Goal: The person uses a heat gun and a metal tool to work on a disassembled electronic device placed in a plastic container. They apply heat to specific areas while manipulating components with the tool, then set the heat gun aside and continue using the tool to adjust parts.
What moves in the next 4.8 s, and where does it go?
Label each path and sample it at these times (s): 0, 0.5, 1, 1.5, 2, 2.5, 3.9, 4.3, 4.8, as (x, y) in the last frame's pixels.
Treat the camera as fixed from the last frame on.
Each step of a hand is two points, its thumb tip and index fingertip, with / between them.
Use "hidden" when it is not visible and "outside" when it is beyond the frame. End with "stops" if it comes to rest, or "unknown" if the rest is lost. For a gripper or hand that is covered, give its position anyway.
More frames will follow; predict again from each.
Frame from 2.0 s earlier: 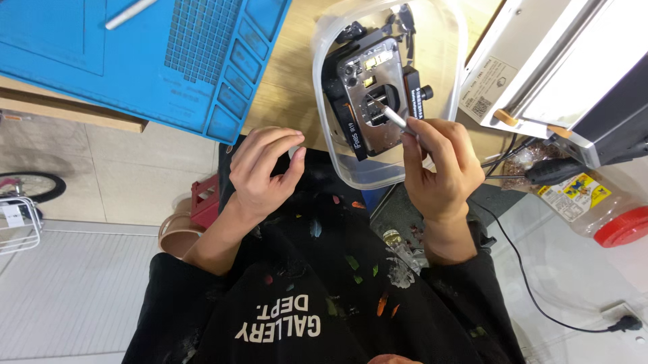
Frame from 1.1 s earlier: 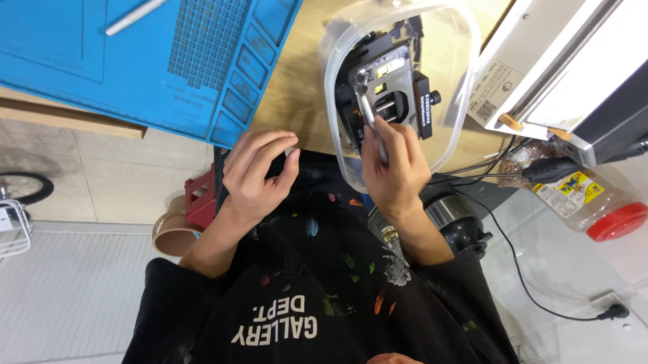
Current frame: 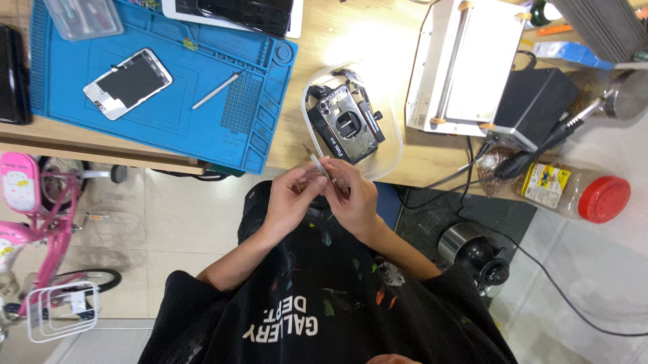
silver craft knife: (320, 167) (336, 161) (371, 143) (349, 113) (370, 144) (367, 158) (371, 166) (333, 145) (466, 167)
left hand: (323, 185)/(326, 166) (324, 163)/(326, 156) (290, 138)/(290, 126) (291, 140)/(291, 128) (293, 140)/(291, 128) (299, 144)/(300, 131) (331, 203)/(333, 161) (283, 152)/(280, 139) (300, 145)/(302, 136)
right hand: (320, 180)/(333, 159) (339, 169)/(344, 159) (372, 146)/(376, 139) (349, 118)/(353, 112) (371, 147)/(375, 141) (368, 166)/(372, 159) (371, 170)/(375, 164) (336, 148)/(340, 141) (466, 174)/(468, 168)

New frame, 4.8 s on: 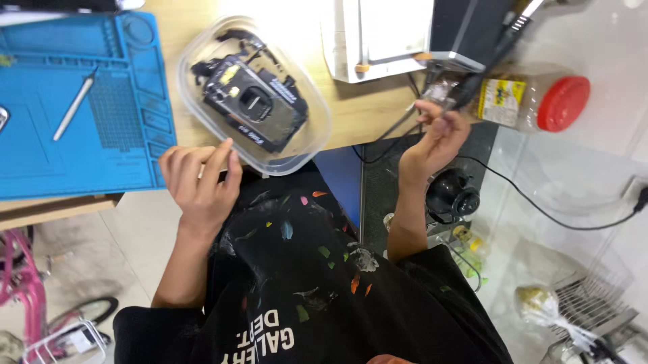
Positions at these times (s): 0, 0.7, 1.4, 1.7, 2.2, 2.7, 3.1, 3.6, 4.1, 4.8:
silver craft knife: (437, 109) (393, 52) (401, 79) (405, 93) (412, 115) (449, 83) hidden hidden hidden (449, 86)
black heat gun: (494, 59) (494, 59) (494, 59) (494, 59) (494, 59) (494, 59) (490, 39) (485, 61) (478, 135) (490, 31)
left hand: (232, 150)/(229, 141) (257, 140)/(255, 129) (240, 120)/(242, 110) (236, 115)/(237, 106) (195, 133)/(188, 124) (188, 137)/(189, 126) (183, 124)/(189, 111) (186, 120)/(188, 108) (183, 131)/(184, 123) (186, 143)/(187, 131)
right hand: (438, 118)/(440, 110) (392, 49)/(407, 54) (387, 43)/(391, 51) (390, 39)/(392, 48) (405, 110)/(409, 102) (428, 72)/(460, 72) (423, 73)/(438, 77) (423, 93)/(426, 102) (425, 159)/(436, 125) (438, 65)/(467, 64)

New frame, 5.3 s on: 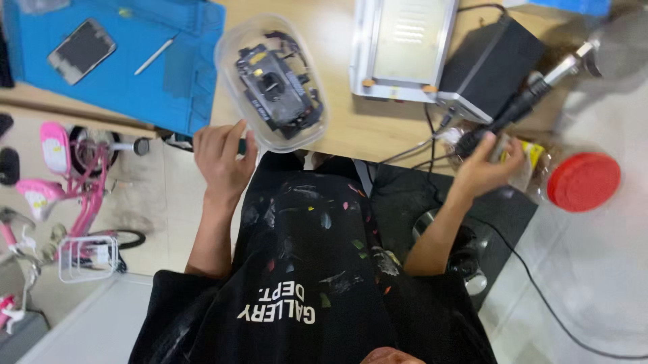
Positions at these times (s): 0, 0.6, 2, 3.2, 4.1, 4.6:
silver craft knife: (499, 148) (289, 90) (282, 75) (285, 79) (284, 71) (279, 69)
silver craft knife: (155, 56) (155, 56) (156, 59) (211, 77) stops
left hand: (248, 133)/(242, 124) (242, 103)/(231, 100) (163, 71)/(149, 59) (202, 105)/(212, 78) (207, 103)/(215, 84) (208, 107)/(216, 84)
right hand: (493, 133)/(515, 138) (299, 93)/(292, 84) (293, 82)/(284, 70) (297, 85)/(283, 72) (292, 73)/(281, 62) (287, 70)/(277, 61)

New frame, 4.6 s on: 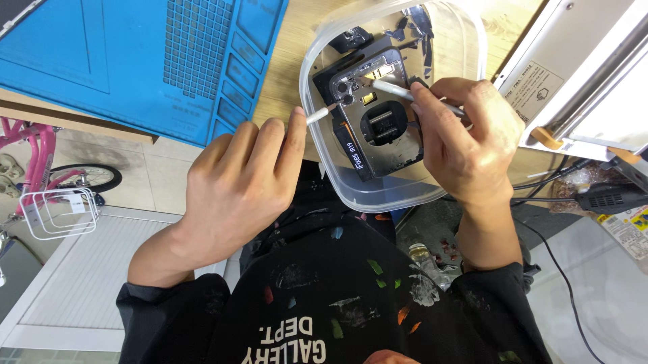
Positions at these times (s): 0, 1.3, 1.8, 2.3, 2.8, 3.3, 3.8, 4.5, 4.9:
silver craft knife: (409, 95) (411, 99) (408, 102) (406, 105) (407, 103) (406, 107) stops
left hand: (272, 146)/(292, 108) (271, 138)/(294, 109) (276, 137)/(294, 110) (279, 134)/(296, 111) (278, 133)/(295, 112) (279, 134)/(294, 112) (267, 125)/(298, 106) stops
right hand: (419, 96)/(415, 86) (426, 103)/(419, 88) (421, 103)/(417, 91) (413, 110)/(418, 96) (417, 107)/(416, 91) (424, 110)/(416, 95) (419, 110)/(417, 95) (413, 112)/(421, 100) (412, 109)/(416, 99)

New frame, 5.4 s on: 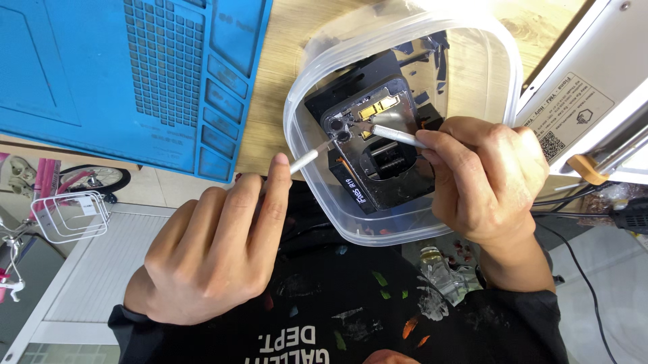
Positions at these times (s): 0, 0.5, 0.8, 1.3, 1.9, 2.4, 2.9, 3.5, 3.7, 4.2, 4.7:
left hand: (259, 178)/(278, 154) (256, 183)/(277, 154) (250, 184)/(276, 156) (261, 183)/(278, 152) (261, 187)/(281, 151) (256, 180)/(282, 148) (257, 180)/(283, 148) (252, 177)/(280, 147) (256, 179)/(282, 147) (265, 192)/(284, 152) (266, 195)/(284, 157)

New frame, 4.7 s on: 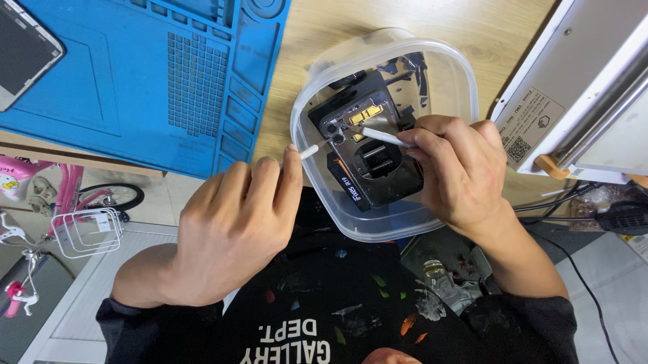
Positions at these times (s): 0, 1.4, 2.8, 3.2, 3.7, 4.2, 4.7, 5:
silver craft knife: (395, 140) (395, 145) (408, 140) (408, 143) (408, 142) (413, 143) (394, 131) (394, 122)
silver craft knife: (290, 161) (289, 160) (259, 165) (187, 83) (207, 94) stops
left hand: (269, 181)/(285, 147) (267, 183)/(284, 149) (252, 167)/(242, 155) (192, 92)/(182, 82) (305, 128)/(296, 96) (337, 107)/(331, 109) (343, 157)/(319, 138) (377, 184)/(341, 156)
right hand: (409, 145)/(411, 132) (413, 148)/(412, 139) (417, 145)/(400, 135) (417, 147)/(420, 141) (424, 147)/(421, 149) (415, 146)/(412, 151) (413, 135)/(407, 137) (424, 129)/(412, 121)

